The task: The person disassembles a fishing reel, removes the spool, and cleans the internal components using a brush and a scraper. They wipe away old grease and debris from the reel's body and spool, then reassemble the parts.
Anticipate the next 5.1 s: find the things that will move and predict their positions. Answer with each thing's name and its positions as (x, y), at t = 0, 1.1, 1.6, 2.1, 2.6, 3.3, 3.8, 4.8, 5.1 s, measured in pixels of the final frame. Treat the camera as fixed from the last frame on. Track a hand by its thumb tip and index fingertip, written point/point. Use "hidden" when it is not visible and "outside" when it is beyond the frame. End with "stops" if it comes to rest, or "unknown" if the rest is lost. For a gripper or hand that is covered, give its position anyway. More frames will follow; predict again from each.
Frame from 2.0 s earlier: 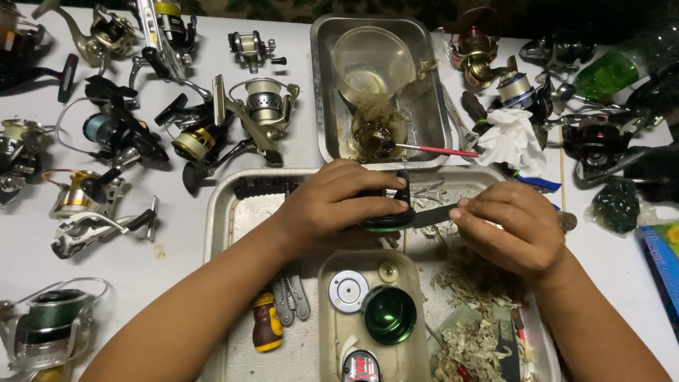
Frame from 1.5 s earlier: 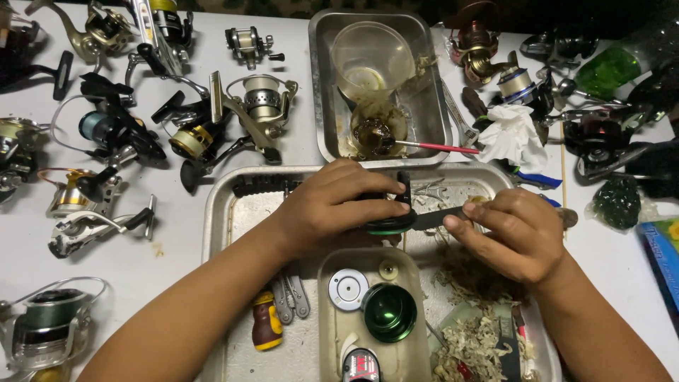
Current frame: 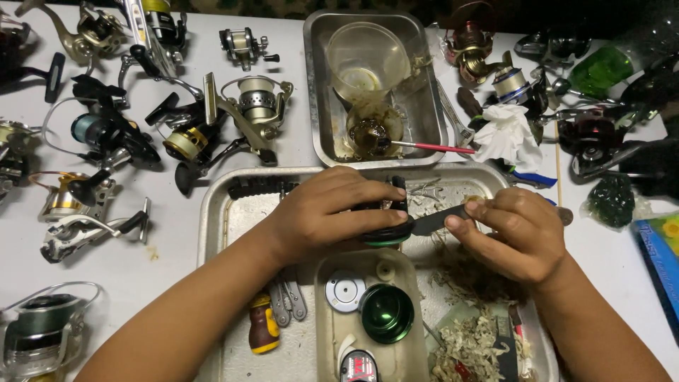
black fishing reel body: (384, 221) (383, 221) (381, 221) (380, 216) (383, 218) (375, 206) (372, 199) (375, 203) (385, 210)
flat metal scraper blade: (435, 221) (435, 222) (434, 220) (435, 219) (476, 187) (473, 166) (456, 178) (440, 174) hidden
left hand: (384, 230)/(400, 214) (385, 236)/(399, 213) (388, 236)/(398, 215) (388, 235)/(397, 207) (387, 232)/(396, 212) (380, 222)/(391, 201) (377, 207)/(386, 195) (378, 222)/(381, 197) (397, 229)/(396, 204)
right hand: (452, 217)/(456, 220) (452, 219)/(457, 222) (449, 218)/(462, 225) (444, 221)/(462, 230) (501, 191)/(500, 199) (505, 175)/(496, 169) (485, 183)/(479, 175) (465, 179)/(464, 172) (425, 242)/(432, 219)

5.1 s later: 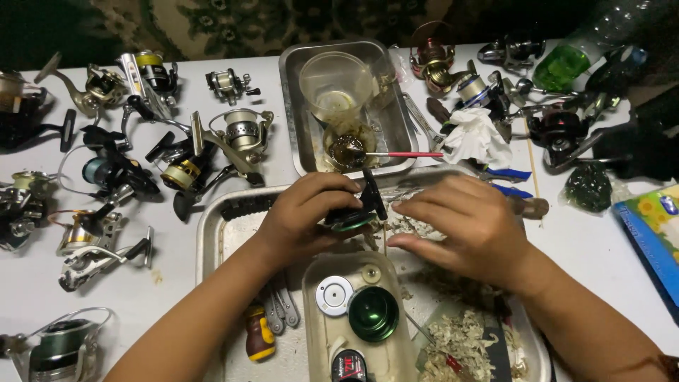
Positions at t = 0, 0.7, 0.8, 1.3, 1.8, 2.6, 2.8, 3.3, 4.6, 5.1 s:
black fishing reel body: (353, 211) (357, 222) (358, 223) (355, 224) (348, 217) (351, 228) (349, 231) (359, 233) (375, 224) (372, 218)
left hand: (366, 227)/(361, 205) (351, 244)/(361, 217) (352, 249)/(363, 220) (355, 241)/(360, 217) (348, 220)/(349, 205) (340, 241)/(356, 219) (348, 238)/(358, 230) (359, 244)/(369, 242) (370, 254)/(363, 172) (367, 242)/(369, 177)
right hand: (393, 236)/(396, 215) (380, 226)/(383, 217) (382, 222)/(385, 218) (395, 215)/(399, 215) (502, 179)/(513, 193) (377, 212)/(355, 199) (374, 205)/(355, 200) (380, 208)/(364, 186) (398, 203)/(390, 177) (398, 203)/(384, 168)

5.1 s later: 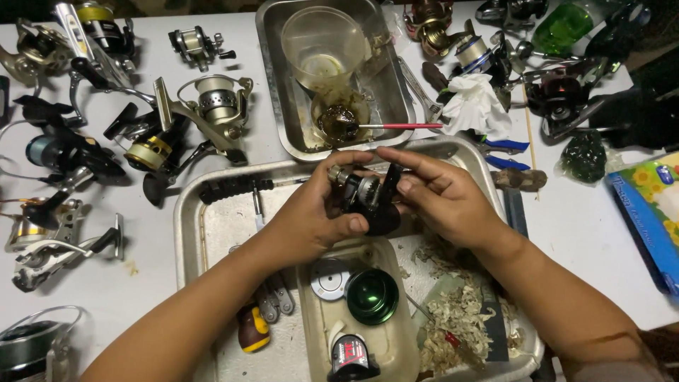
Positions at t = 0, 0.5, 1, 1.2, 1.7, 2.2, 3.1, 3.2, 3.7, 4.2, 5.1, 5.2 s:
black fishing reel body: (371, 198) (369, 193) (340, 176) (320, 157) (324, 175) (321, 165) (309, 164) (310, 162) (311, 164) (313, 163) (309, 164) (303, 164)
dark strip of sandpaper: (494, 324) (494, 324) (494, 324) (494, 324) (494, 324) (494, 324) (494, 324) (494, 324) (492, 323) (507, 241) (480, 245) (480, 245)
pile of dirty tissue scraps: (456, 318) (456, 318) (456, 318) (456, 318) (443, 322) (452, 300) (462, 306) (462, 306) (462, 306) (462, 306) (455, 297) (455, 291)
left hand: (370, 227)/(367, 152) (362, 208)/(362, 166) (330, 190)/(330, 158) (306, 163)/(308, 139) (302, 187)/(333, 156) (301, 178)/(313, 127) (289, 170)/(293, 141) (289, 172)/(293, 139) (296, 172)/(294, 144) (297, 178)/(294, 142) (285, 181)/(290, 145) (273, 179)/(288, 145)
right hand: (398, 180)/(382, 142) (399, 178)/(385, 152) (455, 154)/(427, 132) (468, 183)/(448, 148) (444, 345)/(440, 338) (430, 365)/(419, 379) (496, 273)/(470, 258) (514, 261)/(502, 253) (474, 306)/(513, 307) (504, 252)/(518, 256) (469, 298)/(470, 293) (474, 292)/(473, 285)

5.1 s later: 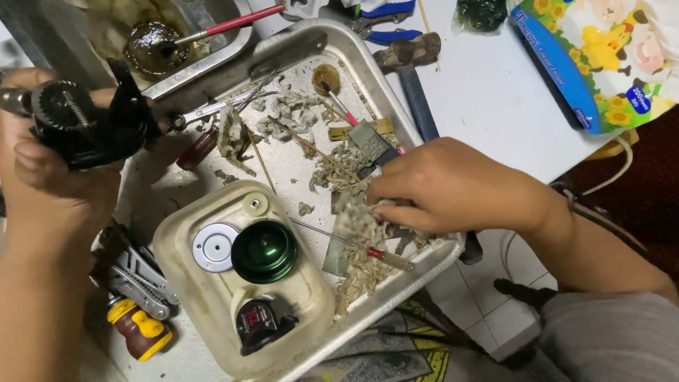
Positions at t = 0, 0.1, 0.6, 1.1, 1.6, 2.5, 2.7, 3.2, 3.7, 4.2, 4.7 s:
black fishing reel body: (90, 122) (89, 124) (92, 123) (93, 124) (92, 122) (91, 122) (92, 120) (96, 117) (102, 114) (103, 100) (161, 95)
pile of dirty tissue scraps: (363, 218) (360, 211) (363, 196) stops
left hand: (21, 164)/(58, 102) (21, 165)/(60, 102) (30, 161)/(59, 95) (25, 163)/(78, 96) (36, 163)/(137, 107) (35, 157)/(55, 91) (37, 154)/(63, 98) (34, 153)/(68, 93) (77, 141)/(86, 93) (76, 119)/(86, 76) (190, 115)/(165, 83)
right hand: (377, 213)/(379, 207) (379, 205)/(380, 198) (420, 224)/(411, 224) (420, 209)/(430, 218) (417, 231)/(445, 235) (423, 239)/(438, 243) (427, 243)/(437, 245) (407, 216)/(389, 190) (390, 207)/(381, 191) (274, 70)/(247, 16) (216, 33)/(192, 2)

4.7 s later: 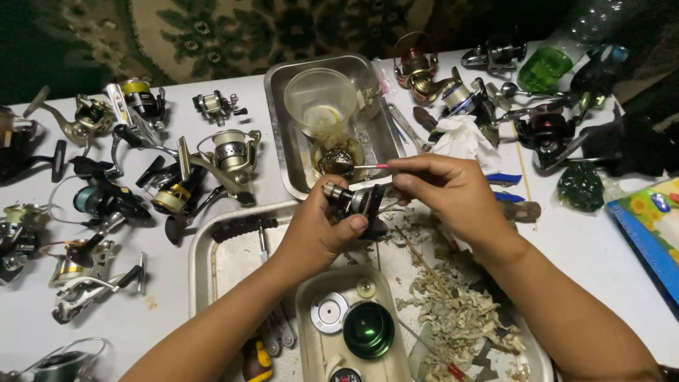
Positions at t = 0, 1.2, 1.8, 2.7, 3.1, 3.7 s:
black fishing reel body: (361, 207) (338, 206) (322, 201) (324, 264) (314, 269) (305, 208)
pile of dirty tissue scraps: (458, 308) (458, 308) (458, 308) (457, 321) (454, 322) (457, 298)
crumpled greasy tissue wad: hidden hidden (376, 250) (410, 296) stops
left hand: (380, 225)/(358, 198) (350, 218)/(325, 188) (314, 212)/(308, 180) (323, 284)/(314, 242) (308, 286)/(304, 248) (298, 218)/(291, 190)
right hand: (398, 180)/(391, 162) (354, 189)/(352, 183) (392, 256)/(388, 259) (428, 295)/(428, 298) (395, 293)/(385, 290) (439, 363)/(440, 364)

